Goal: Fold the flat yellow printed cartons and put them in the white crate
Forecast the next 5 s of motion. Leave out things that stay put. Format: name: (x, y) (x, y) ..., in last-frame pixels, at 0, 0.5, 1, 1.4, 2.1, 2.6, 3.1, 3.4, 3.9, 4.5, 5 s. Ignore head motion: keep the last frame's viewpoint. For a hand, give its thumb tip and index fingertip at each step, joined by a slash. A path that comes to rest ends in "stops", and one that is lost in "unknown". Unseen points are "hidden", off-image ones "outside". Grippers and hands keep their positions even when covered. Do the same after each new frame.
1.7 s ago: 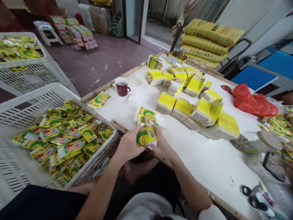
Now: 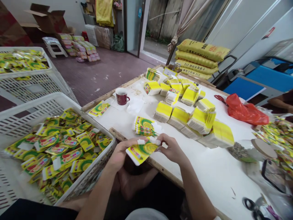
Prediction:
yellow printed carton: (142, 151) (144, 142) (150, 150) (149, 146) (149, 143) (145, 142) (145, 140) (145, 143) (145, 143) (36, 166) (36, 166)
yellow printed carton: hidden hidden hidden hidden hidden hidden hidden hidden hidden (146, 125) (137, 132)
left hand: (136, 147)/(141, 146) (145, 149)/(140, 135) (153, 156)/(146, 139) (150, 154)/(144, 139) (144, 151)/(144, 137) (148, 149)/(141, 136) (147, 148)/(142, 135) (144, 149)/(142, 135) (146, 150)/(142, 135) (103, 134)/(115, 131) (127, 137)/(131, 134)
right hand: (153, 147)/(158, 146) (152, 146)/(149, 149) (152, 143)/(144, 147) (155, 141)/(144, 139) (153, 145)/(152, 132) (149, 147)/(148, 136) (148, 143)/(146, 128) (145, 147)/(145, 132) (149, 144)/(143, 131) (150, 131)/(152, 128) (144, 142)/(149, 136)

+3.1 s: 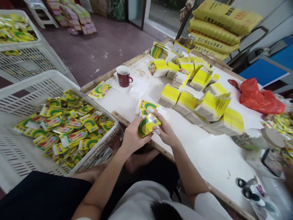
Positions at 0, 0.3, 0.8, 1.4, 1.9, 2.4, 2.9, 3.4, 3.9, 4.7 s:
yellow printed carton: (149, 125) (149, 128) (148, 127) (44, 143) stops
yellow printed carton: hidden hidden hidden (150, 110) (141, 116) (135, 127) (141, 141) (151, 126) (152, 129) (147, 134)
left hand: (152, 133)/(146, 119) (148, 133)/(147, 120) (150, 134)/(147, 120) (105, 117)/(118, 114) (130, 121)/(135, 118) (133, 128)/(135, 123) (148, 149)/(148, 124) (153, 136)/(145, 118) (155, 136)/(146, 120) (148, 142)/(150, 127)
right hand: (153, 128)/(151, 112) (149, 132)/(149, 117) (154, 129)/(148, 116) (154, 116)/(156, 113) (148, 127)/(153, 121) (142, 136)/(146, 130) (157, 132)/(152, 136) (162, 123)/(160, 125) (159, 127)/(145, 123) unknown

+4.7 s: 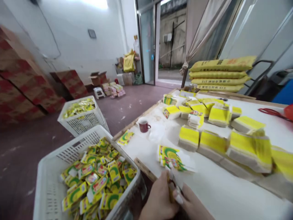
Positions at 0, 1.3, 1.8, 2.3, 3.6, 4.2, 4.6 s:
yellow printed carton: (173, 188) (107, 171) hidden hidden hidden hidden hidden
yellow printed carton: hidden (172, 156) (170, 156) (156, 167) (160, 175) (168, 174) (170, 172)
left hand: (176, 202)/(175, 178) (116, 177)/(130, 159) (145, 163)/(144, 163) (151, 171)/(153, 164) (153, 169)/(150, 166) (174, 187)/(166, 175) unknown

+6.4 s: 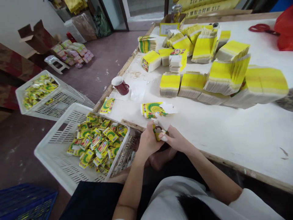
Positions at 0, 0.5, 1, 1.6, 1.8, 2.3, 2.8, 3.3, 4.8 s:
yellow printed carton: (159, 131) (153, 126) (154, 126) (109, 136) hidden hidden hidden hidden hidden
yellow printed carton: hidden hidden hidden (154, 110) (154, 109) (134, 132) (147, 130) (145, 121) (152, 128)
left hand: (162, 136)/(156, 123) (156, 132)/(149, 121) (157, 134)/(149, 120) (109, 131)/(121, 121) (124, 125)/(130, 119) (119, 133)/(135, 123) (135, 132)/(135, 118) (154, 129)/(143, 117) (153, 134)/(148, 121)
right hand: (157, 132)/(152, 118) (160, 129)/(151, 125) (159, 133)/(151, 126) (162, 112)/(162, 109) (162, 114)/(162, 110) (143, 145)/(145, 135) (160, 124)/(156, 129) (158, 127)/(156, 122) (156, 129)/(149, 120)

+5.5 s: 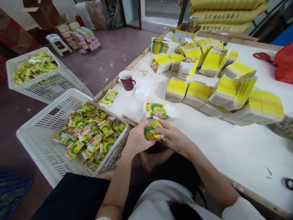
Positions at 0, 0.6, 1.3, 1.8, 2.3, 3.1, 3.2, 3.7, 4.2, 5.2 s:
yellow printed carton: (153, 130) (147, 123) hidden hidden hidden hidden hidden hidden hidden hidden
yellow printed carton: hidden (157, 110) (148, 115) (142, 126) (149, 127) (156, 124) (157, 128) (157, 127) (158, 125) (149, 123)
left hand: (156, 138)/(149, 116) (150, 129)/(139, 113) (129, 120)/(137, 116) (128, 124)/(138, 120) (132, 124)/(137, 115) (161, 132)/(148, 115) (165, 136)/(151, 117) (165, 134)/(149, 120) (157, 128)/(156, 122) (157, 127)/(144, 117)
right hand: (159, 136)/(150, 133) (156, 125)/(156, 112) (158, 124)/(161, 120) (150, 135)/(153, 129) (163, 128)/(161, 128) (164, 124)/(166, 122) (166, 119)/(163, 122) (173, 126)/(158, 123) (163, 128)/(167, 129) (163, 127)/(159, 126)

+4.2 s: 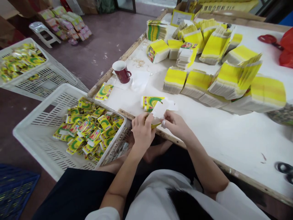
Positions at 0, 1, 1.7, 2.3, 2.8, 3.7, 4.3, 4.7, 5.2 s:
yellow printed carton: (155, 118) (146, 116) (155, 122) (151, 122) (149, 123) (154, 123) (72, 118) hidden hidden
yellow printed carton: hidden hidden hidden hidden hidden hidden (152, 104) (152, 104) (134, 121)
left hand: (155, 121)/(153, 115) (154, 120)/(141, 111) (158, 129)/(154, 115) (155, 129)/(151, 116) unknown
right hand: (160, 121)/(164, 122) (160, 120)/(156, 118) (155, 124)/(151, 112) (160, 125)/(153, 121) (157, 129)/(149, 121) (156, 127)/(155, 113) (169, 107)/(170, 100) (162, 109)/(164, 105) (148, 129)/(155, 123)

